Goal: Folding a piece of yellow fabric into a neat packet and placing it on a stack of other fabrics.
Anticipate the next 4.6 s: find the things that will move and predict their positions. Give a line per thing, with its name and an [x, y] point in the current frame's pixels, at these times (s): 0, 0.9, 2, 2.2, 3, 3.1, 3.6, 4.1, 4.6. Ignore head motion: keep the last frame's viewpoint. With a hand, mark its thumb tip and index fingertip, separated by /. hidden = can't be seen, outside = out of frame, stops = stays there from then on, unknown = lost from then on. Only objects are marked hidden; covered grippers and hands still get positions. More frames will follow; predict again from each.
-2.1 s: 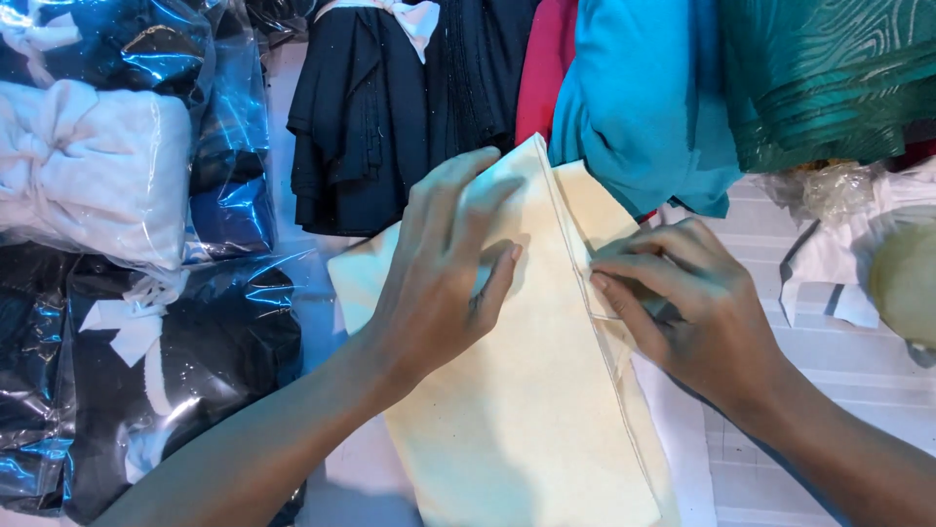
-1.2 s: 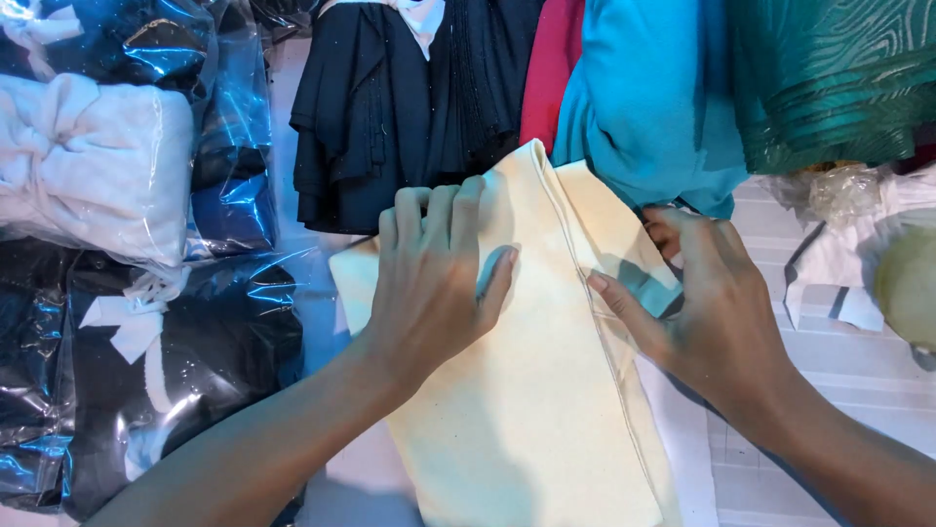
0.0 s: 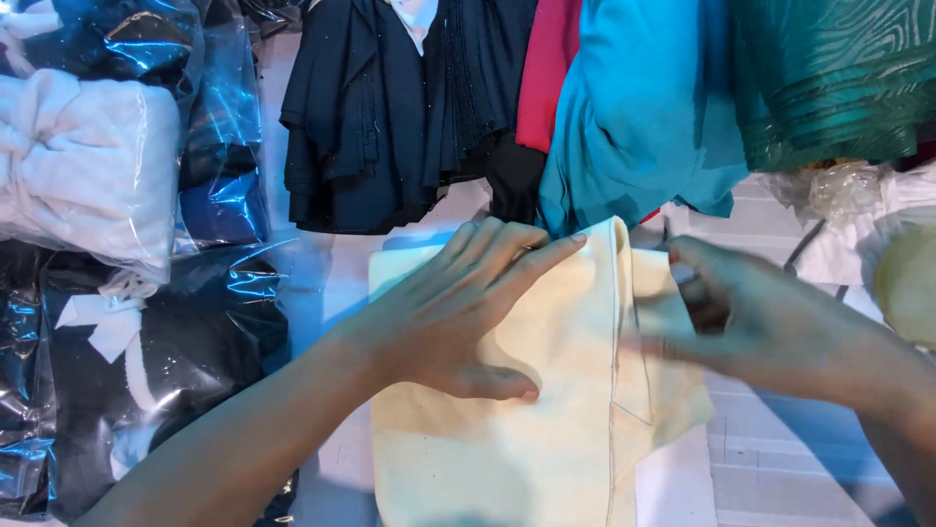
left hand: [549, 393]/[575, 239] [470, 362]/[464, 342] [549, 382]/[524, 338] [554, 377]/[557, 326] [555, 370]/[570, 300] [551, 370]/[569, 300] [553, 371]/[573, 297] [508, 332]/[518, 330] [510, 254]/[527, 219]
right hand: [625, 339]/[601, 266] [614, 292]/[614, 239] [618, 319]/[602, 285] [629, 302]/[634, 282] [644, 361]/[668, 294] [641, 364]/[689, 297] [588, 376]/[594, 300] [601, 305]/[583, 276] [603, 298]/[613, 231]

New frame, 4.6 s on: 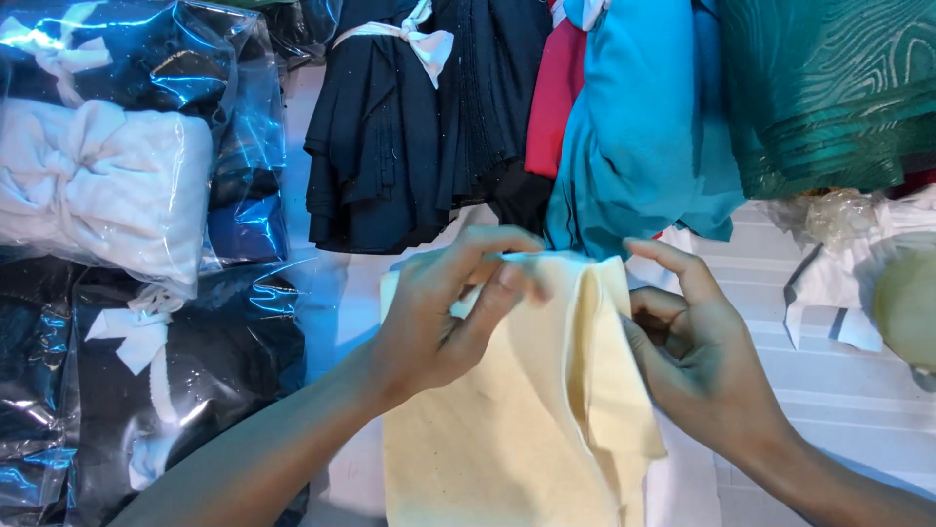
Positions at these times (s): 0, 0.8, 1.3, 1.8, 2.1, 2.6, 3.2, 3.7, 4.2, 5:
pale yellow fabric: [512, 410] [516, 414] [518, 423] [518, 423] [517, 423] [534, 393] [561, 388] [567, 387] [574, 379] [567, 379]
left hand: [521, 278]/[536, 245] [582, 355]/[625, 328] [611, 375]/[601, 372] [593, 384]/[619, 379] [590, 386]/[619, 357] [547, 287]/[545, 222] [541, 279]/[533, 211] [522, 269]/[522, 220] [515, 268]/[503, 215] [555, 310]/[558, 284]
right hand: [609, 320]/[617, 255] [623, 324]/[597, 283] [616, 334]/[593, 295] [602, 335]/[600, 291] [647, 295]/[621, 292] [618, 305]/[632, 243] [644, 287]/[651, 237] [648, 285]/[662, 247] [659, 269]/[674, 228] [640, 307]/[673, 257]

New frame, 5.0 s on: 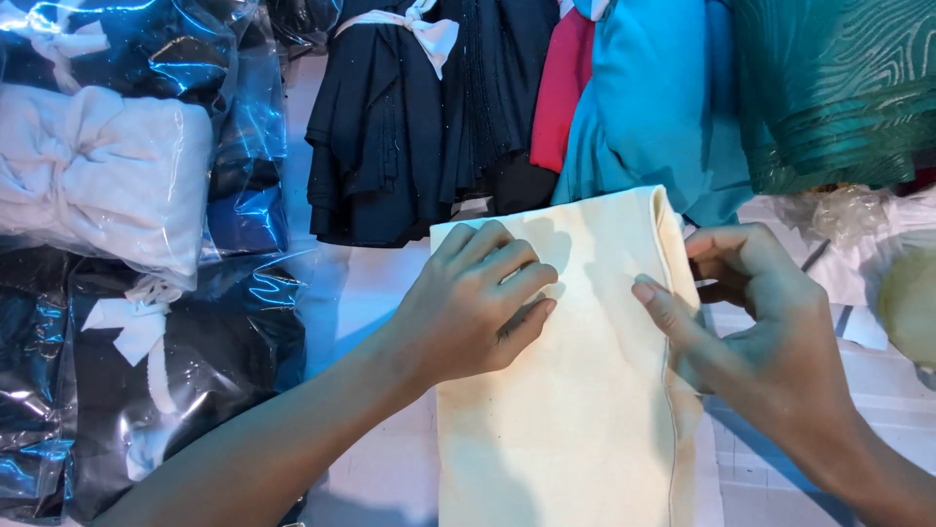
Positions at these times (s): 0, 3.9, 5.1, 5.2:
pale yellow fabric: [567, 373] [500, 375] [564, 396] [563, 395]
left hand: [556, 304]/[560, 278] [510, 264]/[524, 203] [566, 378]/[556, 347] [567, 372]/[544, 345]

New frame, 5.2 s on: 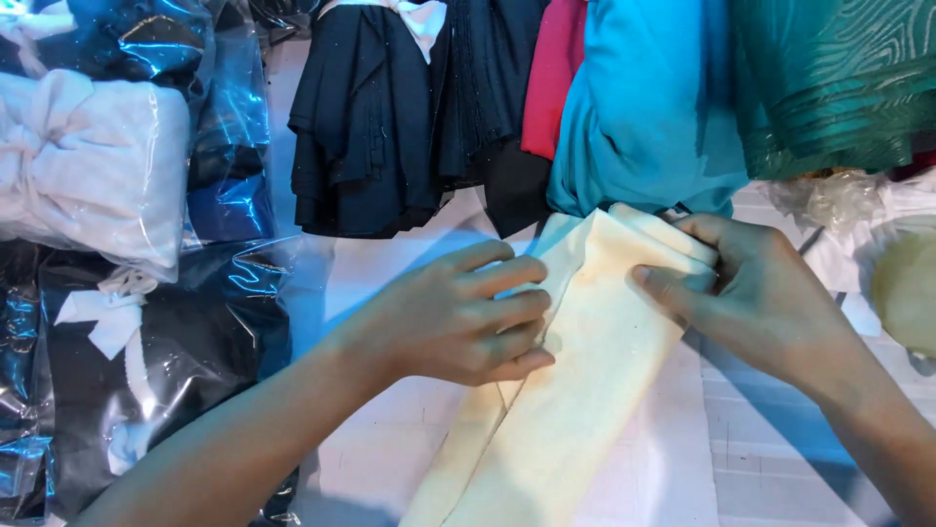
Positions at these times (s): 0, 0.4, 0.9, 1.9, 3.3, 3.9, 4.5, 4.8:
pale yellow fabric: [556, 381] [562, 400] [562, 393] [522, 409] [560, 352] [574, 341] [602, 346] [574, 375]
left hand: [560, 357]/[537, 331] [568, 395]/[572, 356] [567, 370]/[573, 330] [536, 330]/[534, 324] [530, 300]/[553, 271] [535, 282]/[525, 221] [545, 312]/[542, 210] [521, 336]/[564, 233]
right hand: [636, 276]/[640, 256] [615, 318]/[654, 256] [622, 315]/[639, 238] [585, 448]/[555, 406] [645, 292]/[658, 272] [705, 333]/[661, 281] [659, 394]/[654, 358] [629, 326]/[615, 264]

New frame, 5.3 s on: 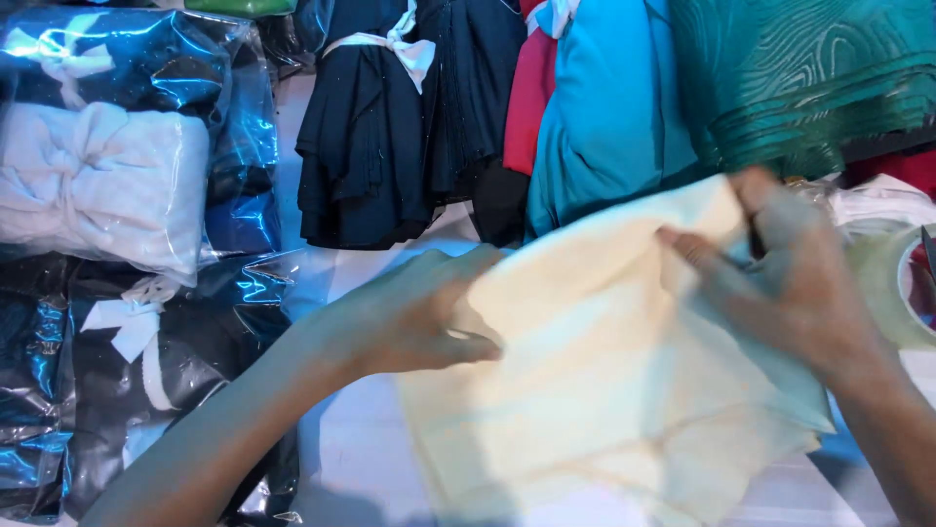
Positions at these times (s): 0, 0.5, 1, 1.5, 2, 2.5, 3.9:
pale yellow fabric: [614, 359] [571, 345] [549, 332] [563, 330] [562, 340] [549, 350] [547, 336]
left hand: [496, 350]/[514, 268] [417, 250]/[414, 231] [412, 266]/[362, 194] [422, 290]/[407, 235] [421, 318]/[417, 286] [431, 352]/[437, 277] [476, 350]/[489, 276]
right hand: [665, 247]/[724, 249] [700, 239]/[711, 242] [683, 273]/[689, 256] [703, 269]/[715, 246] [718, 298]/[727, 276] [697, 313]/[692, 302] [641, 353]/[619, 275]

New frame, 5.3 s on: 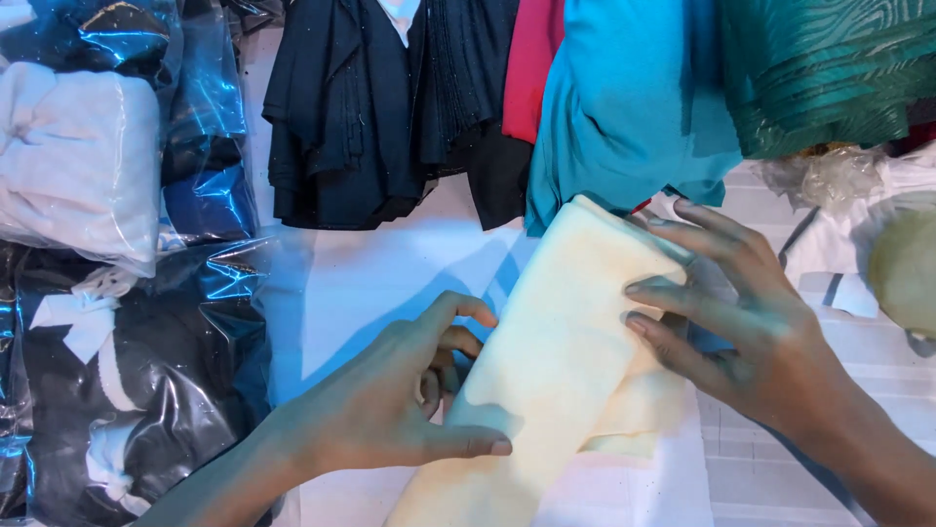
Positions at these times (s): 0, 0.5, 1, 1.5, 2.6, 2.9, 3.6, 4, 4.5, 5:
pale yellow fabric: [541, 373] [566, 380] [583, 372] [570, 365] [513, 392] [512, 391] [493, 351] [509, 342] [478, 308] [481, 318]
left hand: [507, 439]/[499, 320] [464, 501]/[538, 346] [493, 478]/[537, 333] [504, 488]/[561, 375] [499, 430]/[462, 430] [450, 424]/[425, 333] [449, 413]/[407, 279] [394, 318]/[446, 228] [437, 311]/[468, 264] [426, 280]/[271, 170]
right hand: [642, 330]/[634, 291] [642, 335]/[626, 280] [624, 464]/[618, 304] [594, 392]/[578, 327] [579, 411]/[542, 384] [684, 453]/[605, 326] [617, 368]/[621, 316] [575, 276]/[593, 265] [568, 293]/[600, 297] [544, 355]/[582, 304]

